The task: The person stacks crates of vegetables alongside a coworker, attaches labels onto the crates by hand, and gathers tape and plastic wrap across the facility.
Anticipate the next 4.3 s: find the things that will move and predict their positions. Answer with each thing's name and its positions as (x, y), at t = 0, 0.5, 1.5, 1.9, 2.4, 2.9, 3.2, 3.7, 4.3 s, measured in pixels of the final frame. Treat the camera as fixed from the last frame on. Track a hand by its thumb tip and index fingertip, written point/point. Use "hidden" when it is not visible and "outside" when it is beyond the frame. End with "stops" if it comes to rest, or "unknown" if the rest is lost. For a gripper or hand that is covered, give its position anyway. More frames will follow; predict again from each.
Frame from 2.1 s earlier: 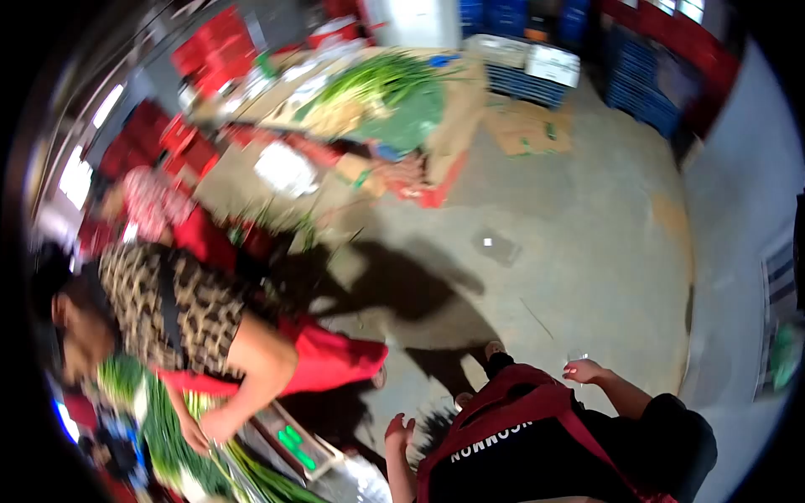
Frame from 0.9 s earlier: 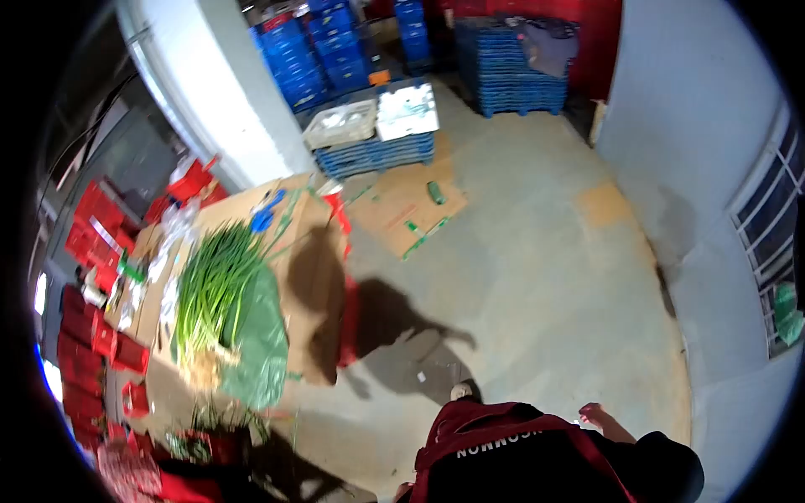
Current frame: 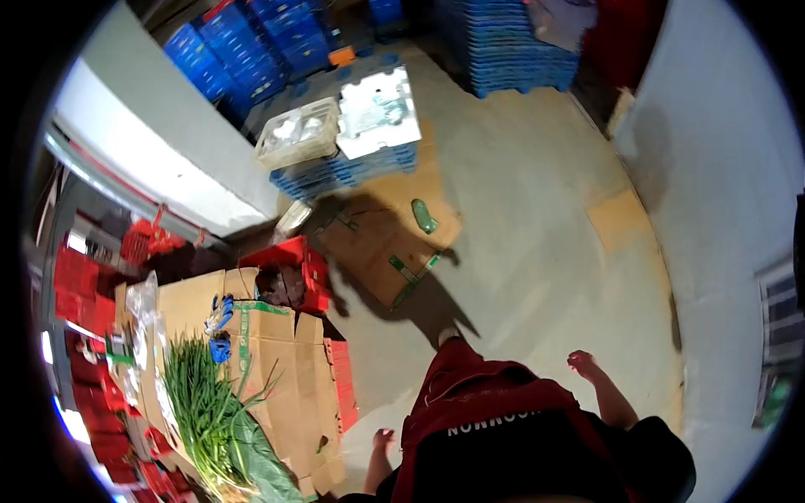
white label strip with blue backing: hidden hidden (378, 97) (378, 97) (377, 98) (366, 84) (362, 80) (360, 68) (358, 50)
left hand: (395, 429)/(391, 430) (389, 264)/(386, 266) (413, 197)/(412, 205) (374, 114)/(371, 120) (420, 102)/(419, 110) (395, 91)/(392, 97) (367, 82)/(363, 90) (364, 71)/(362, 74) (364, 58)/(354, 64)
right hand: (569, 361)/(569, 358) (561, 265)/(562, 269) (477, 86)/(478, 87) (423, 81)/(421, 82) (386, 97)/(382, 98) (378, 85)/(369, 82) (384, 71)/(370, 72) (365, 65)/(356, 65) (348, 43)/(345, 48)

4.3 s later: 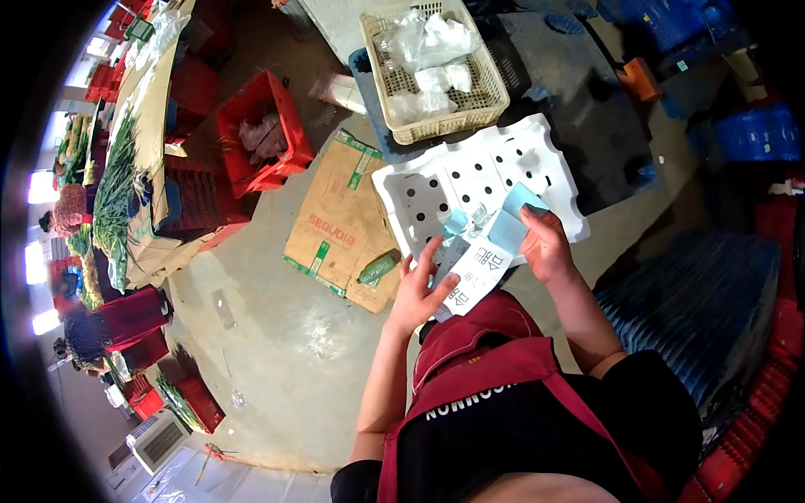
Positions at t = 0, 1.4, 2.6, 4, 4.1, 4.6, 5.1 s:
white label strip with blue backing: (493, 250) (389, 366) (496, 338) (320, 395) (306, 414) (256, 437) (267, 422)
left hand: (455, 279)/(442, 247) (374, 379)/(363, 381) (462, 345)/(459, 340) (324, 420)/(317, 403) (310, 434)/(307, 423) (259, 444)/(256, 438) (270, 427)/(273, 426)
right hand: (530, 209)/(512, 200) (430, 367)/(430, 344) (536, 314)/(531, 318) (302, 374)/(300, 374) (288, 397)/(286, 398) (248, 389)/(248, 388) (238, 316)/(241, 305)

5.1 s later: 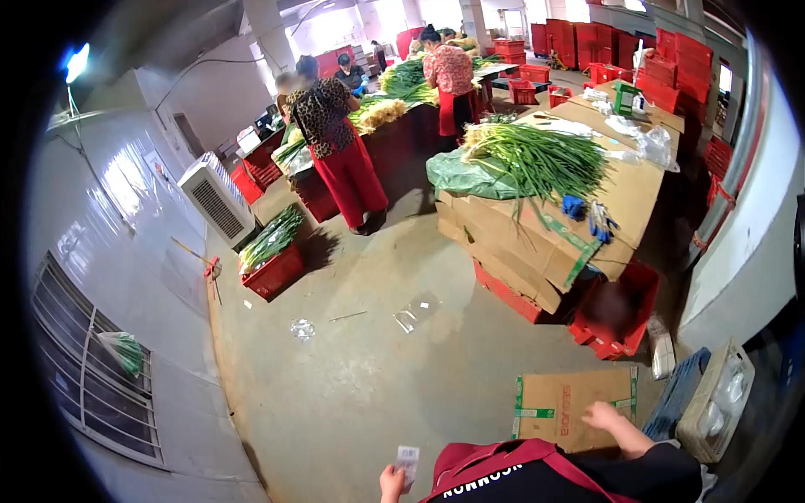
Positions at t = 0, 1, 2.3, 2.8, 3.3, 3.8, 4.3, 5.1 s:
white label strip with blue backing: (406, 465) (334, 279) (405, 154) (461, 129) (505, 112) (526, 97) (542, 86) (574, 73)
left hand: (402, 471)/(399, 471) (329, 282)/(330, 284) (403, 153)/(402, 155) (449, 141)/(447, 142) (502, 110)/(503, 112) (503, 113)/(501, 115) (540, 86)/(542, 85) (552, 92)/(551, 92)
right hand: (583, 421)/(586, 416) (465, 282)/(471, 287) (460, 119)/(463, 122) (496, 107)/(499, 110) (528, 102)/(531, 105) (553, 98)/(555, 101) (572, 98)/(574, 100) (599, 79)/(600, 81)

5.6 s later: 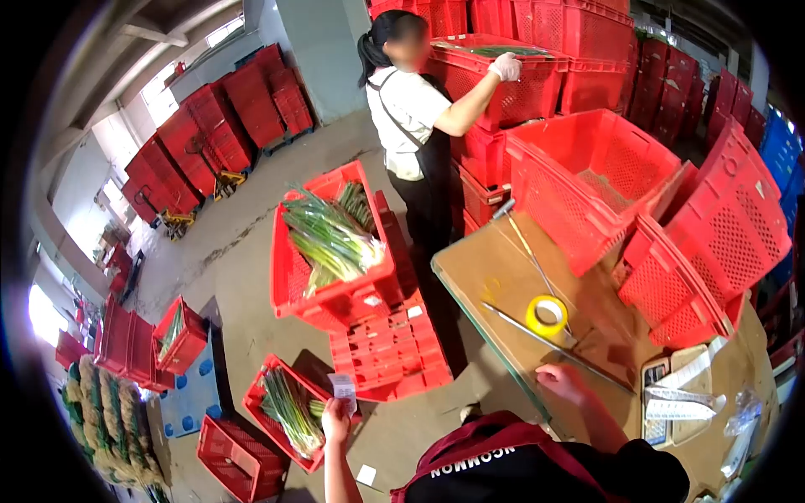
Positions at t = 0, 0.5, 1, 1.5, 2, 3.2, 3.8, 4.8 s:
white label strip with blue backing: (342, 392) (267, 285) (297, 251) (308, 255) (250, 289) (273, 405) (280, 398) (283, 368)
left hand: (342, 409)/(347, 402) (280, 311)/(274, 293) (314, 265)/(304, 253) (319, 275)/(315, 258) (260, 303)/(245, 300) (282, 416)/(275, 410) (288, 409)/(281, 404) (284, 377)/(278, 373)
right hand: (541, 378)/(540, 370) (488, 254)/(488, 249) (504, 131)/(511, 118) (503, 144)/(513, 130) (482, 177)/(482, 157) (352, 285)/(339, 279) (353, 287)/(342, 281) (356, 292)/(345, 273)

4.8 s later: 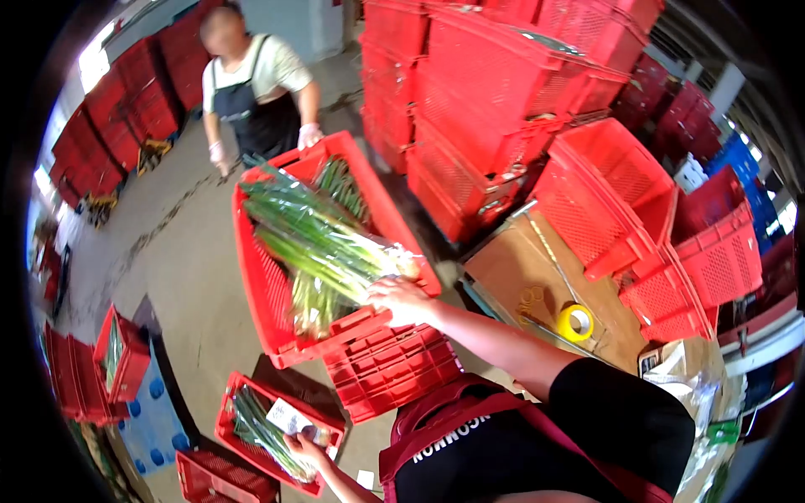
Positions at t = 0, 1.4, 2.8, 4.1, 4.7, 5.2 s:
white label strip with blue backing: (293, 421) outside hidden (80, 362) (88, 215) (134, 156)
red crate of bagged green onions: (277, 433) (277, 433) (259, 404) (99, 291) (134, 175) (161, 134)
left hand: (300, 434)/(288, 428) outside outside (112, 373)/(84, 340) (116, 234)/(95, 202) (133, 168)/(132, 157)
right hand: (391, 323)/(371, 299) (317, 412)/(292, 400) (309, 451)/(309, 444) (100, 371)/(106, 352) (125, 246)/(129, 244) (165, 201)/(166, 192)

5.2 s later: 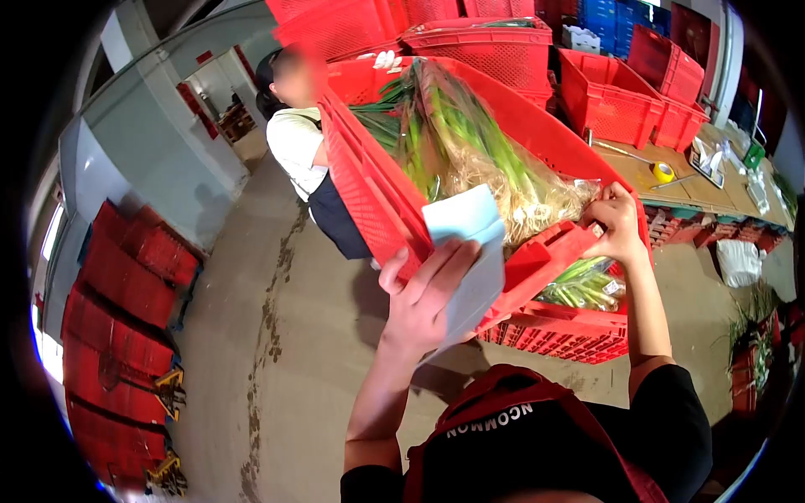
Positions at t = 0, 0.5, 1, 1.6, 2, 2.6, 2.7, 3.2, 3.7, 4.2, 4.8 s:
white label strip with blue backing: (464, 258) (451, 4) outside (459, 9) outside outside outside (479, 153) (446, 180) hidden hidden
red crate of bagged green onions: (472, 195) (574, 66) outside outside outside outside outside stops
red crate of bagged green onions: (581, 287) (581, 287) (581, 287) (581, 287) (581, 287) (581, 287) (581, 287) (581, 287) (545, 212) (543, 217) (533, 225)
left hand: (463, 286)/(468, 259) (534, 99)/(508, 26) outside (464, 39)/(461, 1) (473, 24)/outside (479, 20)/outside (476, 19)/outside (484, 174)/(477, 148) (471, 197)/(462, 202) (468, 197)/(461, 207) (444, 216)/(439, 228)
right hand: (579, 246)/(591, 224) (527, 186)/(582, 108) outside (565, 8)/(568, 5) (538, 14)/(554, 6) (538, 19)/(553, 12) (538, 34)/(553, 24) (634, 273)/(659, 277) (633, 291)/(643, 300) (634, 297)/(647, 302) (631, 292)/(645, 295)

